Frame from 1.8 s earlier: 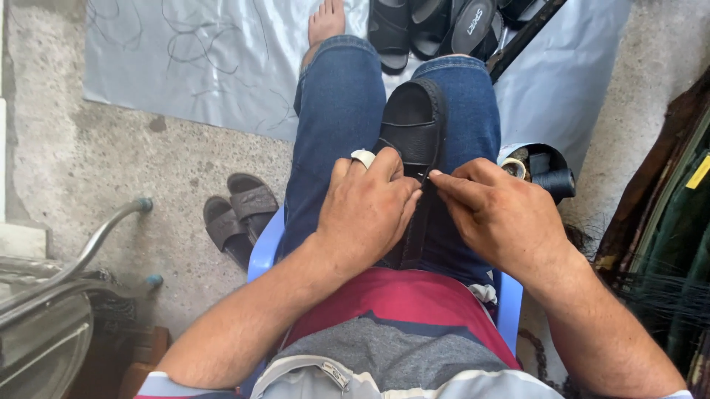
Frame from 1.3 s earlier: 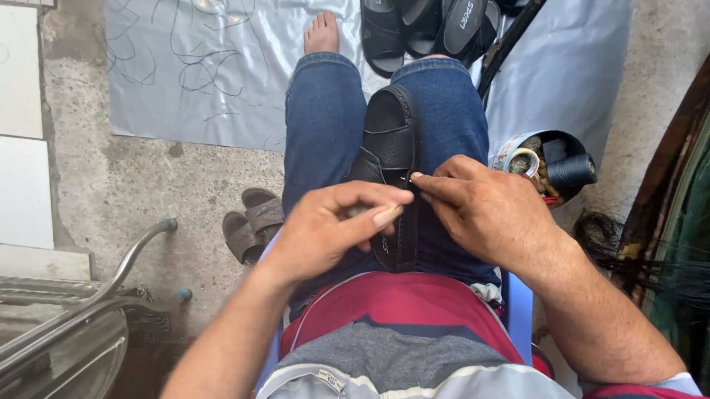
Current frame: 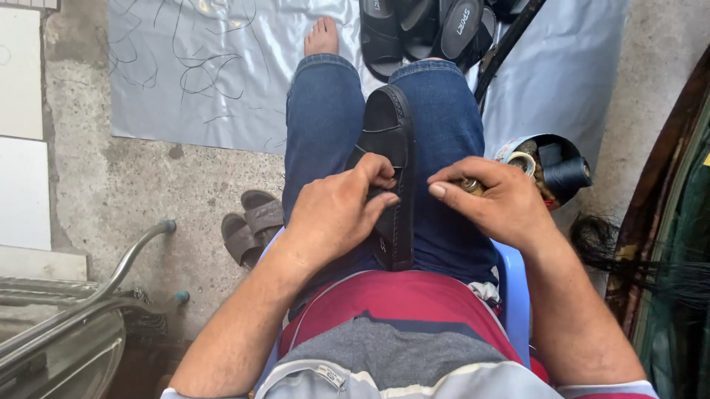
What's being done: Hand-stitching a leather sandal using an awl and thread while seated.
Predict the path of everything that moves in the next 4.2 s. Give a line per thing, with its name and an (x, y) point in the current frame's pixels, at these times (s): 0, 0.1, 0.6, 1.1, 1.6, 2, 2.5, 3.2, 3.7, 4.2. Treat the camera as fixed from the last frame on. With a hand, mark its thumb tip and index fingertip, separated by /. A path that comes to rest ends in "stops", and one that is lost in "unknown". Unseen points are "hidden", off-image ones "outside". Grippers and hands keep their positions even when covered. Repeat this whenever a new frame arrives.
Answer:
stitching awl: (470, 185) (470, 186) (467, 188) (471, 189) (468, 195) (506, 206) (477, 187) (460, 188) (450, 188) (455, 190)
black stitching thread: (413, 183) (414, 184) (405, 167) (401, 168) (364, 153) hidden hidden (372, 187) (413, 200) (406, 186)
left hand: (389, 196)/(389, 173) (390, 192)/(391, 173) (405, 172)/(392, 165) (385, 167)/(386, 168) (406, 196)/(411, 162) (398, 200)/(399, 165) (382, 203)/(392, 172) (354, 186)/(349, 178) (341, 223)/(335, 226) (353, 219)/(363, 187)
right hand: (431, 192)/(430, 175) (430, 194)/(429, 181) (437, 191)/(438, 186) (436, 198)/(441, 182) (429, 221)/(435, 164) (471, 231)/(476, 198) (440, 197)/(441, 192) (583, 103)/(605, 108) (422, 183)/(427, 177) (427, 187)/(426, 181)

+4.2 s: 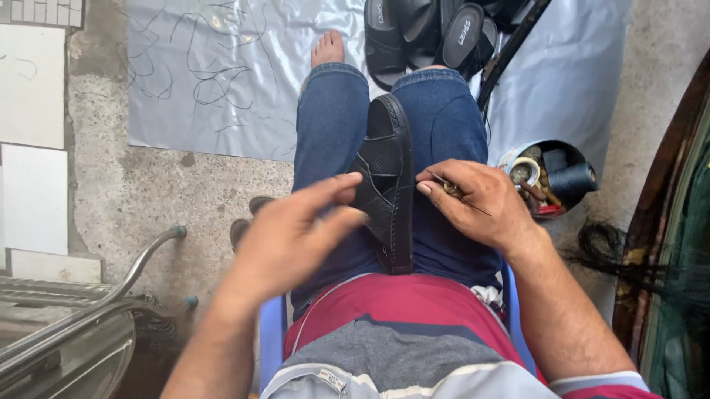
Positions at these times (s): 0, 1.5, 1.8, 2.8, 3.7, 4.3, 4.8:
black leather sandal: (388, 184) (388, 184) (378, 180) (388, 171) (387, 162) (391, 179) (397, 181)
stitching awl: (451, 188) (433, 178) (406, 177) (407, 175) (413, 170) (413, 175) (408, 175)
black stitching thread: (404, 185) hidden hidden hidden hidden hidden (393, 172)
left hand: (351, 215)/(362, 185) (197, 182)/(159, 162) (392, 198)/(375, 173) (398, 188)/(397, 183) (403, 184)/(405, 178) (359, 211)/(356, 211) (381, 182)/(375, 164)
right hand: (424, 186)/(424, 180) (452, 195)/(427, 170) (436, 195)/(410, 175) (441, 191)/(413, 171) (436, 181)/(417, 166) (436, 195)/(419, 179) (431, 190)/(416, 179)

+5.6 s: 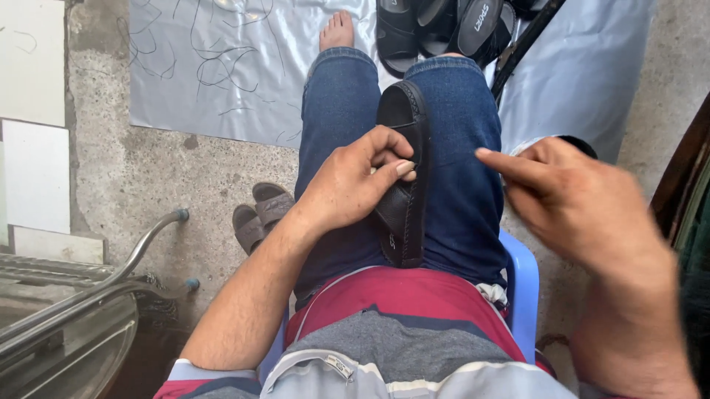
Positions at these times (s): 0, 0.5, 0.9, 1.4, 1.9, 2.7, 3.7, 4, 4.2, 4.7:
black leather sandal: (406, 186) (405, 177) (402, 173) (402, 173) (402, 173) (402, 173) (397, 176) (405, 177) (408, 177) (407, 165)
stitching awl: (459, 169) (482, 167) (432, 193) (451, 180) (469, 167) (475, 173) (419, 170) (420, 169) stops
black stitching thread: (438, 166) (426, 166) (389, 177) (401, 179) (424, 171) (420, 168) hidden hidden hidden hidden
left hand: (406, 166)/(408, 158) (397, 186)/(400, 161) (379, 192)/(376, 168) (356, 202)/(362, 196) (358, 244)/(380, 258) (396, 180)/(403, 162) (397, 194)/(378, 165) (404, 191)/(394, 172) (407, 190)/(401, 172) (415, 182)/(416, 174)
right hand: (506, 192)/(481, 156) (443, 170)/(445, 164) (409, 190)/(399, 177) (677, 99)/(672, 92) (442, 168)/(443, 166) (440, 169)/(439, 165) (449, 188)/(423, 168) (454, 184)/(425, 166) (456, 183)/(426, 165) (451, 183)/(432, 160)

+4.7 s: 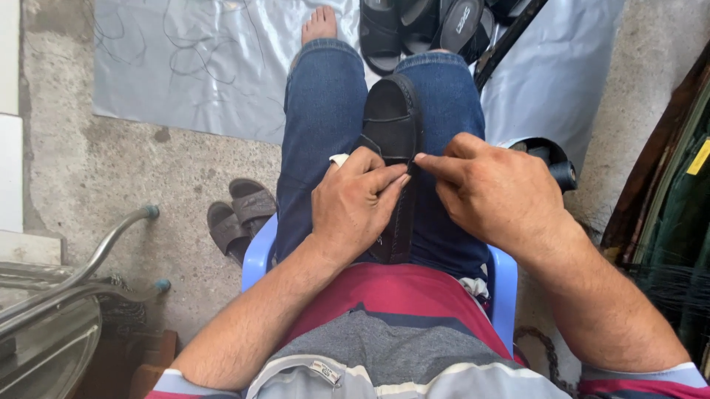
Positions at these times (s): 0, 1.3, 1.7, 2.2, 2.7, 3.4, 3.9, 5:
black leather sandal: (396, 160) (398, 153) (396, 172) (394, 176) (394, 174) (386, 172) stops
stitching awl: (413, 162) (410, 163) (407, 162) (440, 163) (476, 163) (458, 142) hidden (461, 166)
black stitching thread: hidden (410, 164) (390, 160) (433, 152) (417, 163) (384, 162) (407, 171) (408, 164)
left hand: (404, 177)/(405, 169) (396, 174)/(407, 167) (380, 175)/(374, 154) (395, 157)/(389, 149) (383, 189)/(386, 159) (363, 162)/(356, 158) (354, 203)/(341, 208) (381, 184)/(384, 169)
right hand: (439, 178)/(421, 155) (426, 175)/(415, 162) (429, 171)/(415, 160) (485, 185)/(455, 147) (430, 171)/(433, 162) (427, 148)/(432, 142) (439, 164)/(442, 129) (428, 169)/(427, 161)

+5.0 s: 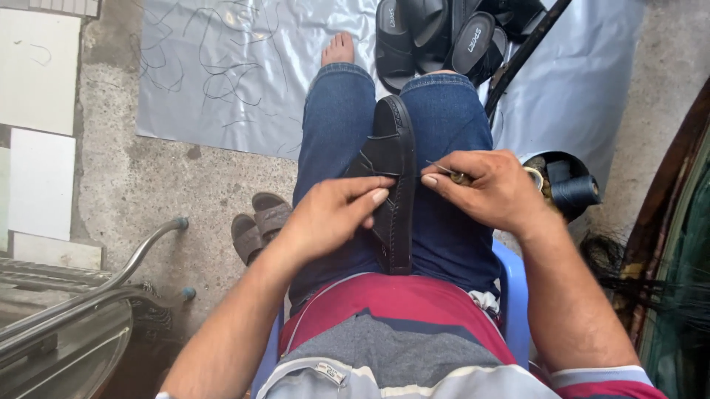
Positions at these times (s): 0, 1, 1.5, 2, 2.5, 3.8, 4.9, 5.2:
stitching awl: (458, 177) (409, 174) (410, 173) (410, 171) (410, 169) (412, 173) (459, 173) (472, 173)
black stitching thread: (409, 176) hidden hidden hidden hidden (395, 177) (411, 174) (415, 173)
left hand: (384, 195)/(388, 181) (396, 195)/(379, 178) (396, 193)/(390, 181) (402, 193)/(402, 183) (402, 194)/(402, 182) (381, 191)/(381, 176) (385, 173)/(380, 167) (392, 201)/(380, 177)
right hand: (427, 181)/(426, 173) (442, 187)/(414, 170) (442, 185)/(414, 168) (436, 182)/(419, 169) (434, 172)/(414, 165) (427, 177)/(417, 166) (484, 190)/(462, 148) (435, 182)/(435, 162)

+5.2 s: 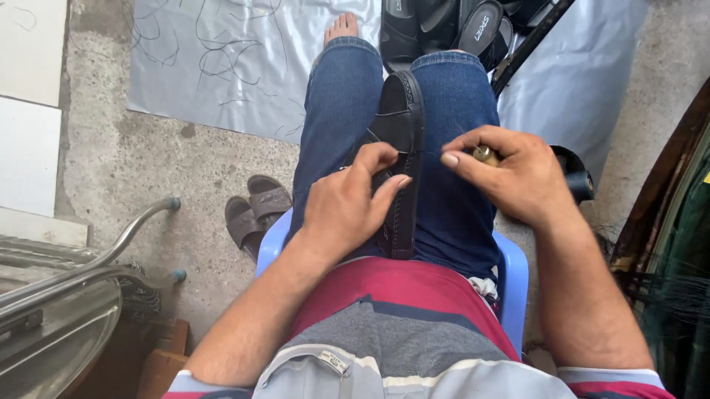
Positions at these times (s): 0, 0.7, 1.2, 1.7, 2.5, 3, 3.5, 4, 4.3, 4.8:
black leather sandal: (402, 166) (397, 166) (397, 166) (397, 166) (397, 166) (397, 166) (386, 170) (395, 164) (398, 162) (401, 161)
stitching awl: (484, 154) (445, 161) (478, 160) (460, 157) (465, 166) (471, 187) (421, 124) (471, 126) (427, 152) (428, 146)
black stitching thread: (426, 153) (394, 154) (400, 166) (413, 157) (409, 157) (411, 173) (418, 165) (425, 157) hidden hidden
left hand: (402, 180)/(390, 155) (377, 170)/(380, 150) (369, 192)/(369, 197) (314, 234)/(333, 252) (390, 168)/(391, 153) (272, 176)/(277, 188) (377, 145)/(389, 112) (396, 148)/(399, 116) (414, 130)/(413, 122) (417, 126)/(416, 122)
right hand: (446, 162)/(446, 143) (417, 158)/(414, 149) (458, 150)/(456, 118) (434, 146)/(435, 146) (427, 156)/(426, 150) (436, 182)/(430, 179) (399, 136)/(403, 126) (462, 171)/(460, 116) (461, 170)/(431, 146) (462, 163)/(432, 139)

